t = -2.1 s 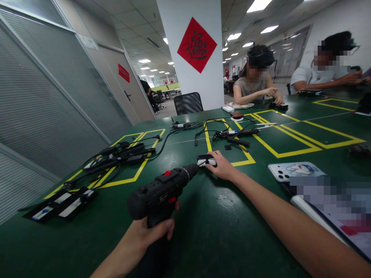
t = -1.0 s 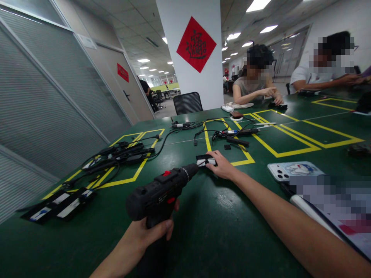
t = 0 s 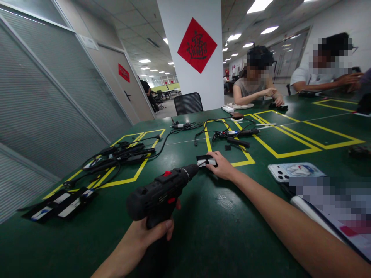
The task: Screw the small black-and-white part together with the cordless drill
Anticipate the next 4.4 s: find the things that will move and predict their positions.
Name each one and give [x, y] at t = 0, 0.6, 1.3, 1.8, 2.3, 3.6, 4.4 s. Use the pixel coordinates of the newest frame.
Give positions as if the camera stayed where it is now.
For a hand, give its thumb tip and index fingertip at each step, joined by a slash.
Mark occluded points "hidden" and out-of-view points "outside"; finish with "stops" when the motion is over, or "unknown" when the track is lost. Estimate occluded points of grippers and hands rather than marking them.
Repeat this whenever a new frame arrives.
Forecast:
black and red cordless drill: [160, 197] [159, 197] [155, 198] [160, 203] [163, 204] [168, 202] [169, 204]
left hand: [173, 216]/[178, 208] [174, 217]/[178, 210] [169, 216]/[175, 204] [171, 223]/[178, 214] [171, 225]/[177, 219] [179, 223]/[182, 214] [183, 229]/[185, 210]

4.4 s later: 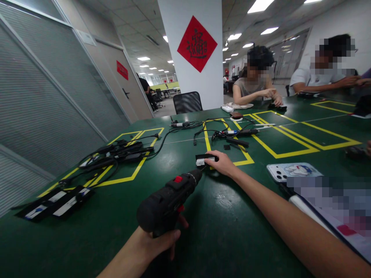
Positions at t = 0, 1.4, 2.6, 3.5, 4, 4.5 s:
left hand: [182, 228]/[184, 209] [181, 227]/[183, 215] [182, 229]/[186, 210] [179, 231]/[182, 219] [178, 229]/[180, 218] [180, 225]/[181, 214]

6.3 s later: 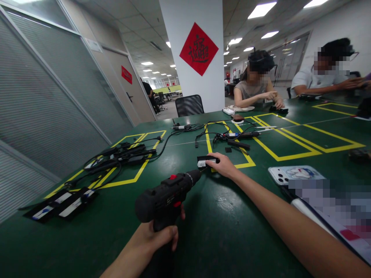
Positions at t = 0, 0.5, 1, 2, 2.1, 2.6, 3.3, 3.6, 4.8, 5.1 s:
left hand: [181, 222]/[186, 219] [184, 223]/[185, 229] [186, 225]/[180, 242] [187, 225]/[182, 230] [187, 225]/[182, 229] [186, 225]/[184, 228] [187, 227]/[181, 238] [186, 225]/[185, 217] [185, 224]/[183, 210] [185, 224]/[183, 211]

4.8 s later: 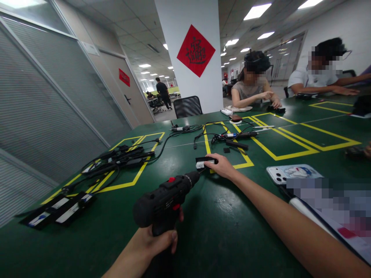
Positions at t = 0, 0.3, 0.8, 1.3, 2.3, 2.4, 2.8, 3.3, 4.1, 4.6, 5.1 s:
left hand: [182, 227]/[182, 213] [183, 228]/[181, 213] [183, 225]/[183, 213] [181, 224]/[181, 217] [184, 227]/[184, 217] [184, 228]/[185, 218] [184, 230]/[183, 220] [183, 230]/[185, 211] [183, 221]/[182, 201] [186, 227]/[185, 202] [184, 227]/[185, 211]

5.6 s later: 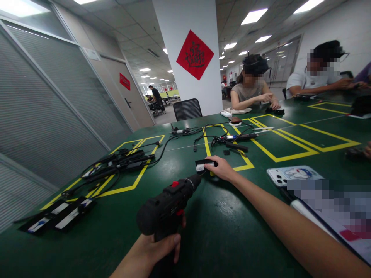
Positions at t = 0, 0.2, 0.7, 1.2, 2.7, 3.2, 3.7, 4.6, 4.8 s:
left hand: [185, 230]/[185, 214] [185, 231]/[185, 215] [187, 232]/[186, 217] [187, 234]/[187, 220] [184, 230]/[183, 215] [186, 237]/[185, 223] stops

